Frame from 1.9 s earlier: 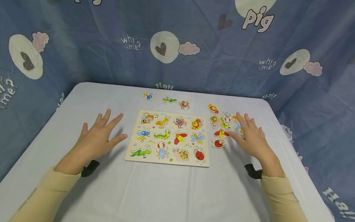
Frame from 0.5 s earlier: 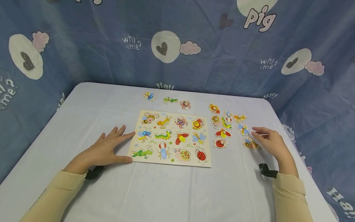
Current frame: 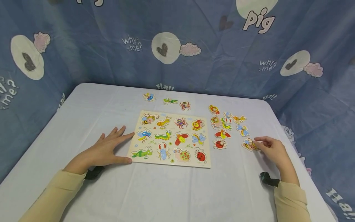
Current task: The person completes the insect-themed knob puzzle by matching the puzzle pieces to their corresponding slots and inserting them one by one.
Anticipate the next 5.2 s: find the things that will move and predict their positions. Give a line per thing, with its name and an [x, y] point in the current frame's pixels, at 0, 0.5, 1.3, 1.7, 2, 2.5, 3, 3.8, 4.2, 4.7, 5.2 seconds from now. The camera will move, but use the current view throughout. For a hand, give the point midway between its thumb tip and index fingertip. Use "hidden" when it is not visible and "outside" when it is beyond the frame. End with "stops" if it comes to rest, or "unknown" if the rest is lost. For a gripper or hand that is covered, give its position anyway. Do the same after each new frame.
bee puzzle piece: [250, 145] [250, 145] [249, 145] [250, 145] [250, 144] [248, 137] [236, 130] [221, 126] [214, 121] [206, 117] [197, 114]
right hand: [247, 141] [245, 145] [244, 145] [244, 145] [245, 144] [241, 137] [230, 130] [216, 127] [209, 122] [202, 119] [193, 115]

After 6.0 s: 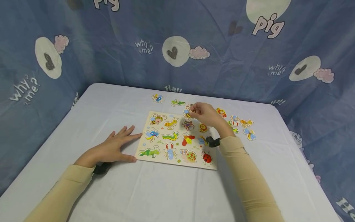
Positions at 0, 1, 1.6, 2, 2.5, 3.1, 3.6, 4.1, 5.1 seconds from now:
bee puzzle piece: [189, 112] [168, 113] [157, 117] stops
right hand: [184, 113] [164, 112] [154, 116] [151, 118] [150, 120] [150, 120] [156, 118] [165, 112] [194, 108]

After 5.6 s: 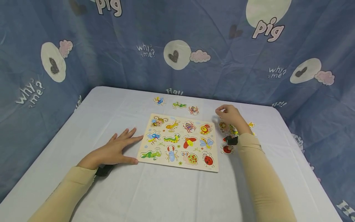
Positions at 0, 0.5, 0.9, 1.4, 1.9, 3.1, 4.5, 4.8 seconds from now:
orange ant puzzle piece: [251, 125] [251, 125] [251, 125] [251, 125] [251, 125] [247, 125] [243, 120] [238, 118]
right hand: [211, 112] [221, 114] [228, 116] [233, 118] [239, 121] [241, 125] [237, 120] [233, 118]

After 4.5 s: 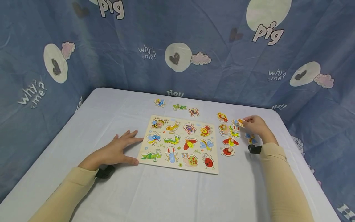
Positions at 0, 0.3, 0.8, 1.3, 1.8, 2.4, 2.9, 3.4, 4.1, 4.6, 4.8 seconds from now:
orange ant puzzle piece: [243, 122] [238, 120] [226, 118] [216, 116] [207, 117] [198, 117] [192, 119] [184, 122] [175, 125] [172, 127] [171, 128]
right hand: [237, 122] [233, 120] [221, 117] [210, 116] [202, 116] [193, 117] [187, 119] [179, 122] [170, 124] [167, 127] [166, 128]

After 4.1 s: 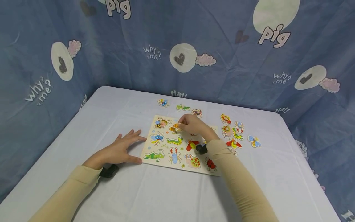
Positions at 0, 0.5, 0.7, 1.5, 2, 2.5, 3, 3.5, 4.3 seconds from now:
right hand: [174, 125] [170, 127] [170, 128] [170, 129] [170, 129] [171, 126] [184, 116] [190, 110] [192, 113]

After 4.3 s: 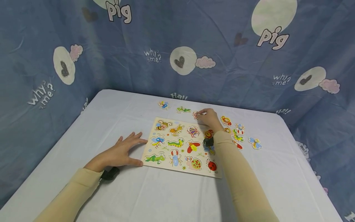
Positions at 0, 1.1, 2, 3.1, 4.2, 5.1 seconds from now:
striped spider puzzle piece: [197, 115] [196, 116] [197, 116] [193, 129] stops
right hand: [192, 115] [192, 117] [192, 117] [188, 128] [188, 132] [188, 132]

